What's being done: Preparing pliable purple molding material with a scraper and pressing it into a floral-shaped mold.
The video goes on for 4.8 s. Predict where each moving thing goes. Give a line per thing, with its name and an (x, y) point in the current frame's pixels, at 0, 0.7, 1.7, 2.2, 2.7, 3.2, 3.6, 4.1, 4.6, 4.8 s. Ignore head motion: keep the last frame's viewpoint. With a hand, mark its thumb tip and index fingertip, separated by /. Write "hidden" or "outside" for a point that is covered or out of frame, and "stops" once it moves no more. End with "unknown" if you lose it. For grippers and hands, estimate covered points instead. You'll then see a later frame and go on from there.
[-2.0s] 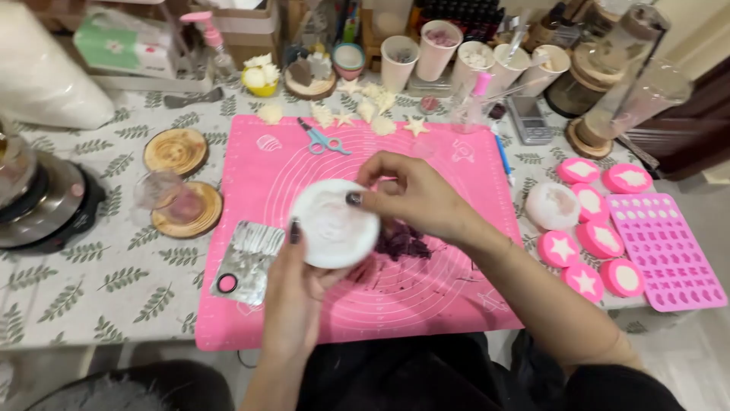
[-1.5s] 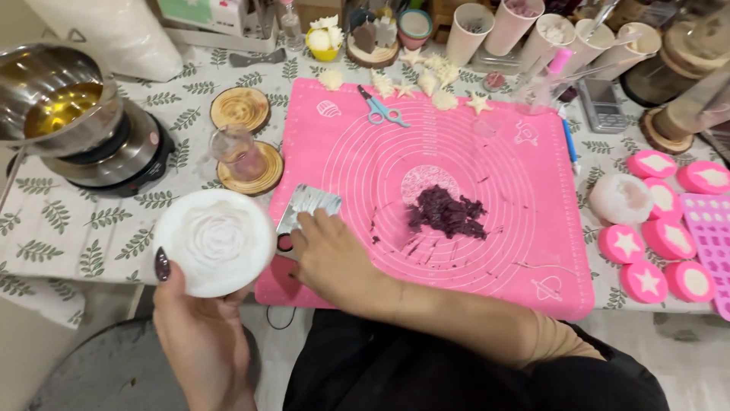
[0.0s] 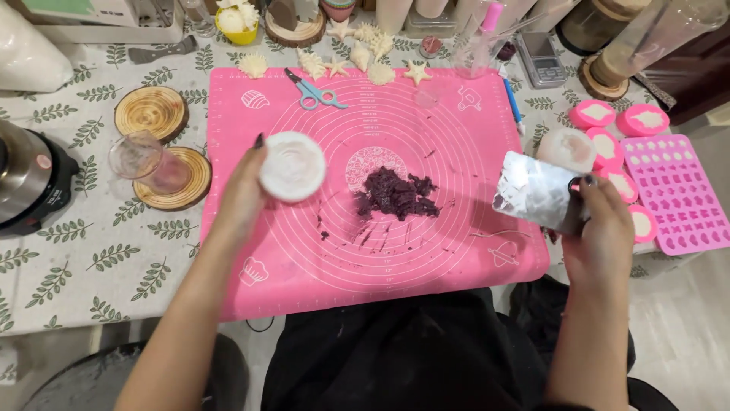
round white rose-shaped silicone mold: (292, 167) (274, 175) (273, 186) stops
flat rectangular metal scraper: (541, 193) (541, 196) (507, 210) (456, 259) (425, 223) (397, 252) (385, 239) (381, 244) (362, 232) (354, 238)
left hand: (259, 149)/(276, 145) (245, 162)/(254, 156) (435, 314)/(427, 269) (438, 331)/(443, 285) (450, 337)/(449, 296) (431, 338)/(439, 311) (433, 347)/(438, 322) (424, 348)/(422, 312) (390, 363)/(388, 310) (368, 367)/(363, 317)
right hand: (589, 185)/(580, 177) (584, 185)/(580, 180) (528, 191)/(531, 181) (489, 312)/(459, 278) (439, 269)/(416, 240) (417, 304)/(390, 273) (408, 290)/(380, 255) (405, 308)/(378, 260) (366, 277)/(349, 237) (351, 281)/(335, 241)

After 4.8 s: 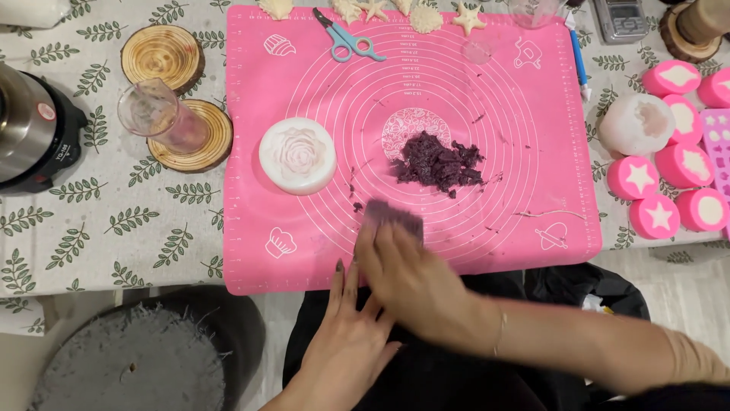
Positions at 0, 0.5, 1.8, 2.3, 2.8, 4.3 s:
flat rectangular metal scraper: (394, 223) (349, 242) (544, 129) (575, 164) (549, 153) (546, 167)
left hand: (393, 348)/(389, 297) (382, 348)/(385, 293) (409, 325)/(402, 284) (534, 293)/(535, 220) (538, 290)/(542, 214) (537, 291)/(546, 225)
right hand: (384, 265)/(369, 221) (340, 291)/(327, 253) (581, 103)/(569, 105) (614, 145)/(604, 137) (577, 133)/(567, 122) (586, 160)/(602, 145)

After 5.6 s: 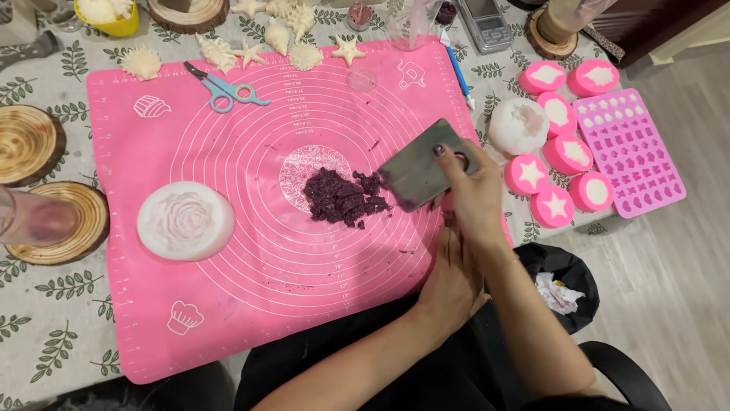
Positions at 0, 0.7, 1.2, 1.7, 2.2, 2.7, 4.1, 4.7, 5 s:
flat rectangular metal scraper: (424, 164) (463, 233) (462, 263) (461, 267) (431, 285) (443, 267) (315, 364) (332, 328) (345, 290)
left hand: (486, 299)/(481, 239) (494, 298)/(490, 252) (466, 278)/(476, 287) (484, 295)/(484, 265) (487, 296)/(489, 259) (470, 385)/(463, 325) (291, 362)/(241, 309) (305, 351)/(241, 307) (322, 344)/(242, 301)
right hand: (442, 151)/(440, 157) (480, 222)/(482, 226) (478, 256)/(487, 252) (474, 264)/(484, 252) (443, 288)/(457, 235) (460, 291)/(460, 272) (326, 373)/(302, 384) (341, 337)/(323, 346) (351, 301)/(335, 307)

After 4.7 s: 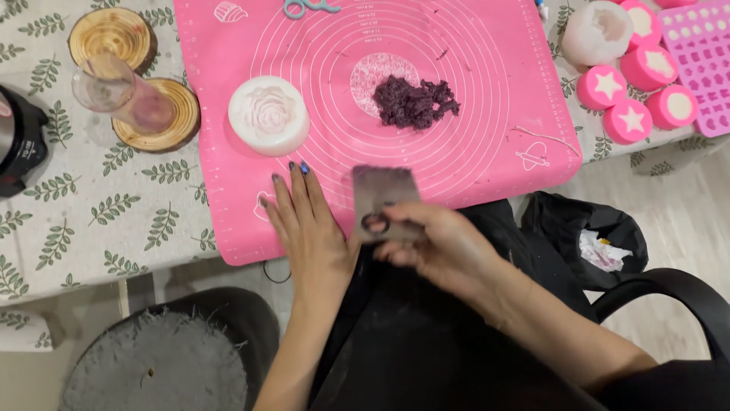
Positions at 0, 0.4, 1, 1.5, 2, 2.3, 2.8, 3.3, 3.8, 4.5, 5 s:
flat rectangular metal scraper: (387, 202) (400, 172) (432, 152) (509, 125) (494, 75) (472, 60) (412, 85) (485, 36) (417, 67) (423, 99) (418, 121)
dark purple molding material: (413, 103) (413, 103) (413, 103) (413, 103) (417, 95) (416, 89) (400, 67) (411, 90) (403, 87) (396, 63) (410, 74)
left hand: (359, 225)/(306, 170) (376, 219)/(307, 164) (380, 212)/(308, 155) (413, 195)/(347, 132) (414, 171)/(346, 106) (414, 173)/(346, 108) (409, 176)/(345, 108) (413, 171)/(342, 107) (411, 172)/(341, 109) (400, 175)/(343, 106) (405, 174)/(341, 106)
right hand: (395, 209)/(377, 219) (405, 181)/(388, 188) (442, 159)/(433, 170) (534, 119)/(532, 133) (513, 62)/(506, 69) (485, 55)/(486, 65) (404, 122)/(403, 81) (509, 16)/(504, 34) (443, 86)/(436, 64) (440, 148)/(413, 107) (446, 152)/(418, 116)

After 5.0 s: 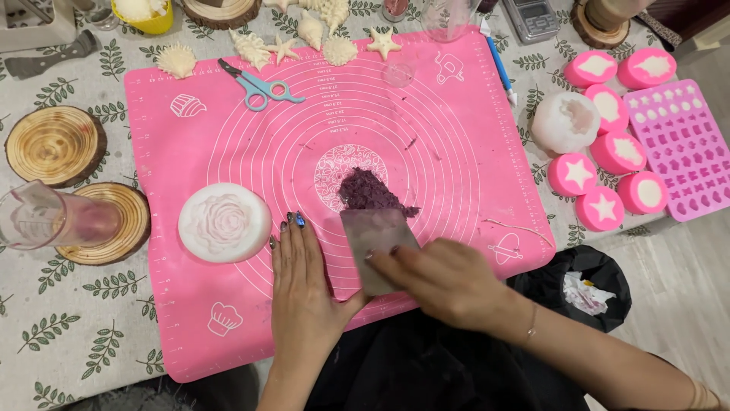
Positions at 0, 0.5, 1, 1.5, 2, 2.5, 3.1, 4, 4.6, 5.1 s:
flat rectangular metal scraper: (382, 249) (407, 224) (398, 247) (476, 123) (405, 136) (365, 137) (394, 237) (437, 218) (416, 230) (384, 119)
dark purple molding material: (372, 194) (360, 198) (365, 193) (374, 205) (374, 205) (372, 207) (357, 195) (368, 209) (363, 211) (377, 216)
left hand: (374, 285)/(302, 224) (375, 287)/(302, 225) (374, 286)/(303, 222) (381, 286)/(301, 229) (378, 288)/(298, 219) (380, 282)/(304, 198) (370, 279)/(304, 194) (378, 281)/(304, 196) (380, 281)/(308, 197) (383, 285)/(301, 202)
right hand: (414, 277)/(381, 250) (423, 267)/(396, 236) (423, 282)/(390, 261) (496, 113)/(489, 122) (422, 116)/(416, 124) (368, 119)/(375, 130) (434, 261)/(401, 243) (478, 234)/(447, 225) (460, 243)/(429, 231) (399, 96)/(396, 97)

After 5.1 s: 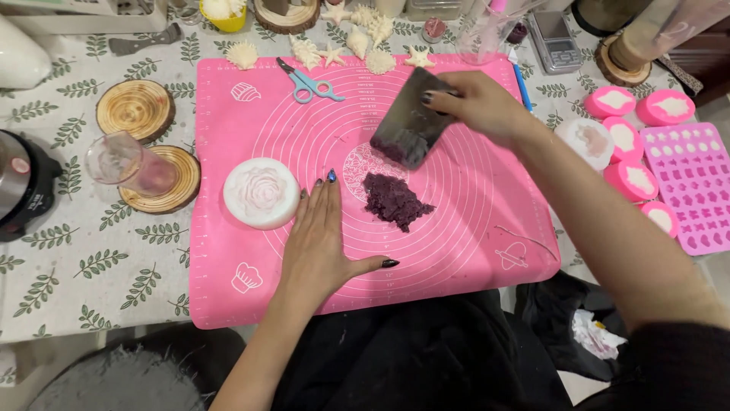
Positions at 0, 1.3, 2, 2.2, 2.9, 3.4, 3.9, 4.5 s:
flat rectangular metal scraper: (413, 118) (416, 229) (438, 216) (450, 197) (427, 202) (479, 183) (471, 184) (404, 217)
dark purple molding material: (395, 201) (385, 194) (388, 204) (397, 205) (384, 208) (397, 203) (397, 203) (377, 197)
right hand: (430, 97)/(426, 99) (449, 262)/(424, 240) (470, 238)/(447, 223) (488, 215)/(469, 202) (477, 228)/(441, 206) (512, 201)/(501, 191) (492, 174)/(480, 176) (410, 250)/(399, 221)

